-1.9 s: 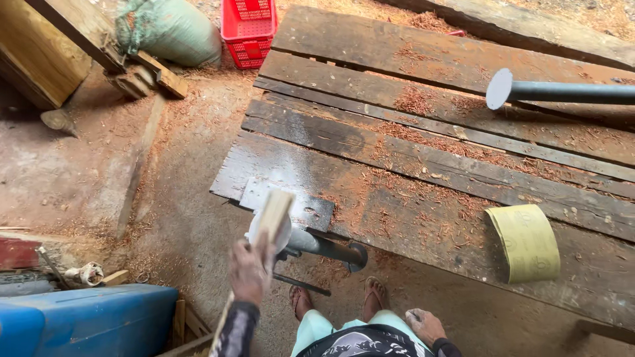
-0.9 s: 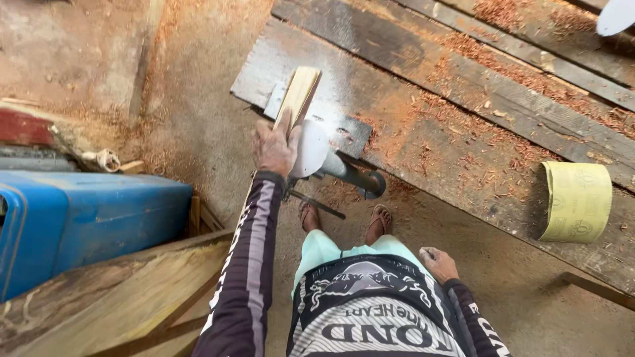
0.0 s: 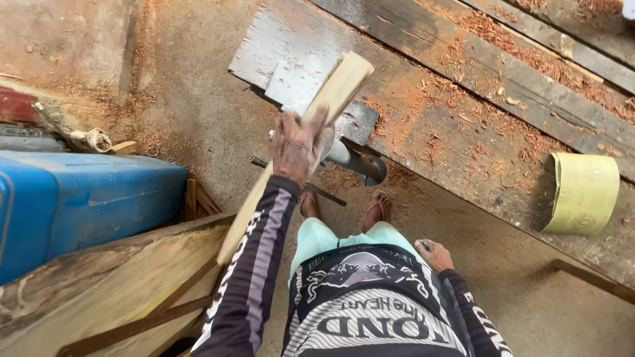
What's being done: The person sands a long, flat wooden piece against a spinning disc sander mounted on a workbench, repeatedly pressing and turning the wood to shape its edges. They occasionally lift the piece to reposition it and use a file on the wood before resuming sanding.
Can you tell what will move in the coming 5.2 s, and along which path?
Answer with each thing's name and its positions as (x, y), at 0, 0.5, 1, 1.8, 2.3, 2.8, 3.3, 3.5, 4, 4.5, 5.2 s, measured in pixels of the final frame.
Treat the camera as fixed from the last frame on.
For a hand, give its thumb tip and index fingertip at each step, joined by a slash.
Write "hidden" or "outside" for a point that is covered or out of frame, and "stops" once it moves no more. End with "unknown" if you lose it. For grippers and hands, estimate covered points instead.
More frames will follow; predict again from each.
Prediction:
long wooden sanding stick: (290, 154) (296, 172) (286, 170) (286, 161) (294, 176) (292, 170) (284, 148) (287, 119) (283, 149) (287, 157) (289, 149)
left hand: (323, 144)/(317, 123) (330, 147)/(327, 123) (304, 151)/(296, 130) (315, 143)/(307, 125) (329, 153)/(326, 128) (323, 156)/(320, 134) (309, 137)/(303, 112) (308, 121)/(296, 99) (300, 143)/(292, 122) (306, 150)/(297, 129) (324, 136)/(319, 113)
right hand: (409, 232)/(410, 229) (404, 226)/(406, 223) (411, 231)/(414, 229) (410, 216)/(410, 213) (414, 224)/(414, 223) (412, 223)/(412, 221) (410, 224)/(412, 223) (409, 227)/(411, 226) (412, 222)/(412, 220) (412, 222)/(414, 219) (407, 220)/(409, 217)

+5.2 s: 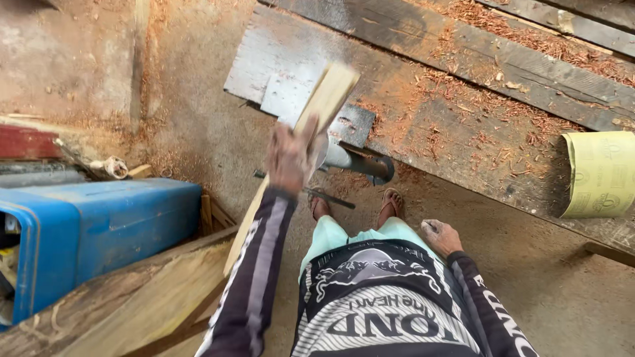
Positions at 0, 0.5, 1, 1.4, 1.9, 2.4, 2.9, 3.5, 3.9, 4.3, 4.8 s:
long wooden sanding stick: (288, 161) (291, 152) (285, 129) (278, 135) (270, 134) (284, 134) (288, 131) (205, 189) (243, 182) (287, 228) (283, 214)
left hand: (321, 144)/(314, 122) (319, 143)/(313, 121) (305, 124)/(296, 101) (297, 134)/(286, 114) (289, 131)/(276, 112) (307, 127)/(298, 106) (318, 120)/(310, 97) (225, 201)/(182, 188) (252, 189)/(236, 174) (269, 212)/(262, 202) (261, 189)/(267, 186)
right hand: (417, 218)/(419, 215) (417, 222)/(419, 220) (418, 225)/(422, 223) (418, 225)/(422, 223) (420, 225)/(424, 223) (418, 218)/(422, 215) (417, 221)/(420, 217) (396, 212)/(395, 204) (309, 234)/(314, 206) (294, 252)/(291, 230) (280, 228)/(297, 206)

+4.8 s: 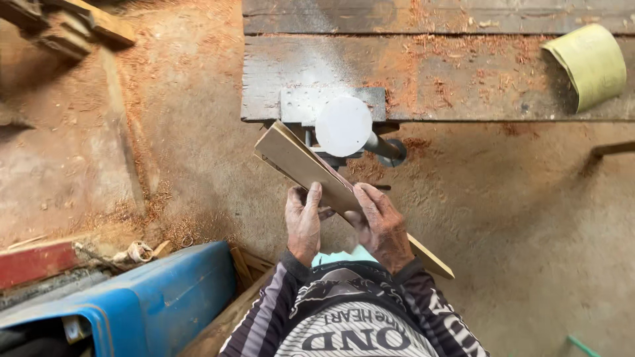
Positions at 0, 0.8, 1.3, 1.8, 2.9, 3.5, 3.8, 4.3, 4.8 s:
long wooden sanding stick: (342, 200) (358, 187) (354, 192) (347, 184) (344, 195) (365, 168) (343, 196) (338, 196) (333, 191)
left hand: (313, 187)/(313, 186) (312, 159)/(301, 128) (342, 148)/(347, 132) (351, 141)/(356, 129) (358, 153)/(361, 137) (380, 128)/(383, 112) (365, 153)/(366, 139) (359, 147)/(358, 136) (352, 137)/(350, 126)
right hand: (346, 213)/(355, 184) (343, 193)/(351, 167) (335, 189)/(350, 172) (332, 183)/(348, 170) (333, 189)/(347, 180) (346, 175)/(363, 167) (334, 188)/(350, 180) (328, 191)/(344, 182) (324, 180)/(337, 171)

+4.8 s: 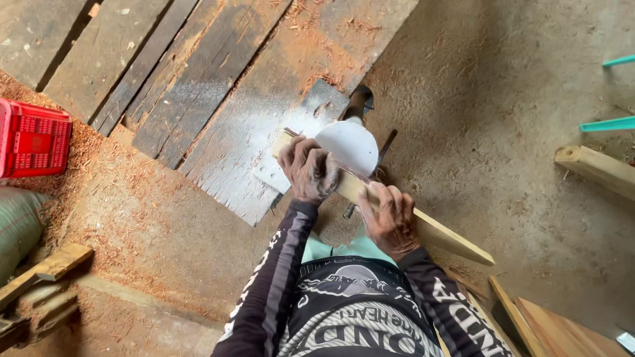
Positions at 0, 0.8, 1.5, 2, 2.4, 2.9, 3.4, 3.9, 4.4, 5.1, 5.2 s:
long wooden sanding stick: (372, 198) (357, 149) (382, 190) (385, 195) (376, 177) (373, 184) (346, 161) (343, 166) (323, 185) (345, 168) (349, 160)
left hand: (335, 146)/(322, 139) (318, 104)/(308, 103) (358, 143)/(341, 130) (364, 149)/(346, 135) (344, 129)/(327, 121) (332, 133)/(321, 128) (305, 109)/(298, 107) (306, 110)/(299, 110) (332, 150)/(331, 136) (356, 141)/(368, 118) (365, 125)/(379, 101)
right hand: (355, 199)/(357, 182) (349, 166)/(350, 145) (367, 193)/(373, 175) (371, 196)/(378, 177) (367, 183)/(367, 165) (357, 189)/(358, 171) (341, 170)/(337, 146) (334, 174)/(333, 150) (312, 195)/(329, 183) (320, 187)/(346, 181) (325, 181)/(351, 175)

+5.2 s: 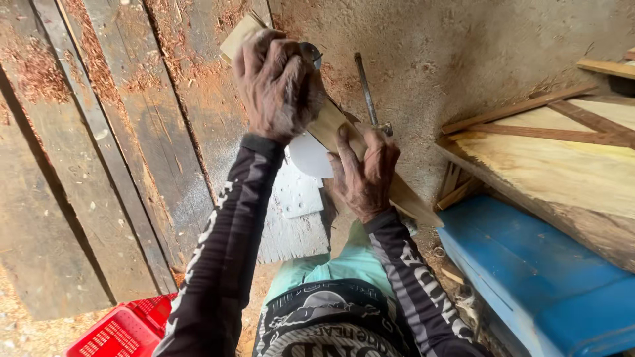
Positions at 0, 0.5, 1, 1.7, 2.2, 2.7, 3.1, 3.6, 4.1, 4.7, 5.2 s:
long wooden sanding stick: (332, 131) (331, 130) (334, 127) (339, 173) (335, 170) (333, 164) (336, 180) (338, 182) (341, 177) (343, 143) (331, 147)
left hand: (314, 88)/(301, 58) (313, 81)/(306, 56) (324, 83)/(314, 57) (331, 124)/(327, 105) (322, 120)/(306, 97) (317, 121)/(306, 97) (325, 131)/(321, 111) (330, 138)/(323, 115) (338, 134)/(332, 110) (321, 98)/(315, 72) (310, 97)/(297, 75)
right hand: (334, 166)/(346, 143) (331, 165)/(342, 143) (332, 165)/(345, 140) (332, 182)/(344, 161) (325, 161)/(336, 135) (328, 175)/(335, 153) (329, 187)/(338, 167) (328, 189)/(340, 171) (334, 186)/(347, 168) (335, 168)/(345, 144) (328, 170)/(334, 147)

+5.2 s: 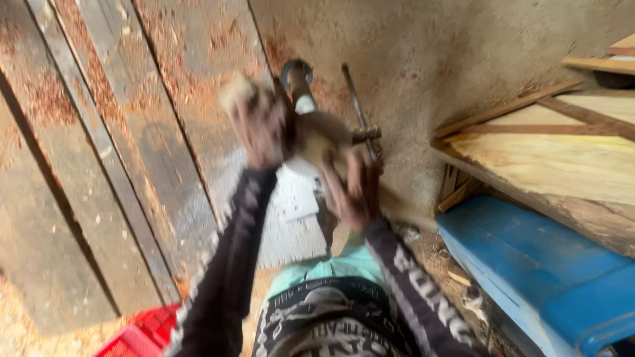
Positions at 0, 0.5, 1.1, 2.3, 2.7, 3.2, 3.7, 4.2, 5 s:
long wooden sanding stick: (322, 154) (322, 152) (326, 125) (426, 81) (341, 71) (251, 127) (252, 233) (325, 171) (314, 214)
left hand: (299, 108)/(286, 88) (299, 109)/(280, 87) (306, 86)/(294, 65) (334, 143)/(305, 126) (252, 176)/(237, 171) (194, 160)/(220, 115) (211, 270)/(214, 226) (312, 132)/(278, 158) (293, 170)/(284, 178)
right hand: (321, 176)/(324, 153) (320, 170)/(323, 147) (328, 158)/(333, 136) (428, 90)/(425, 67) (353, 74)/(339, 59) (257, 104)/(257, 128) (265, 104)/(278, 130) (286, 104)/(254, 93) (312, 138)/(291, 154)

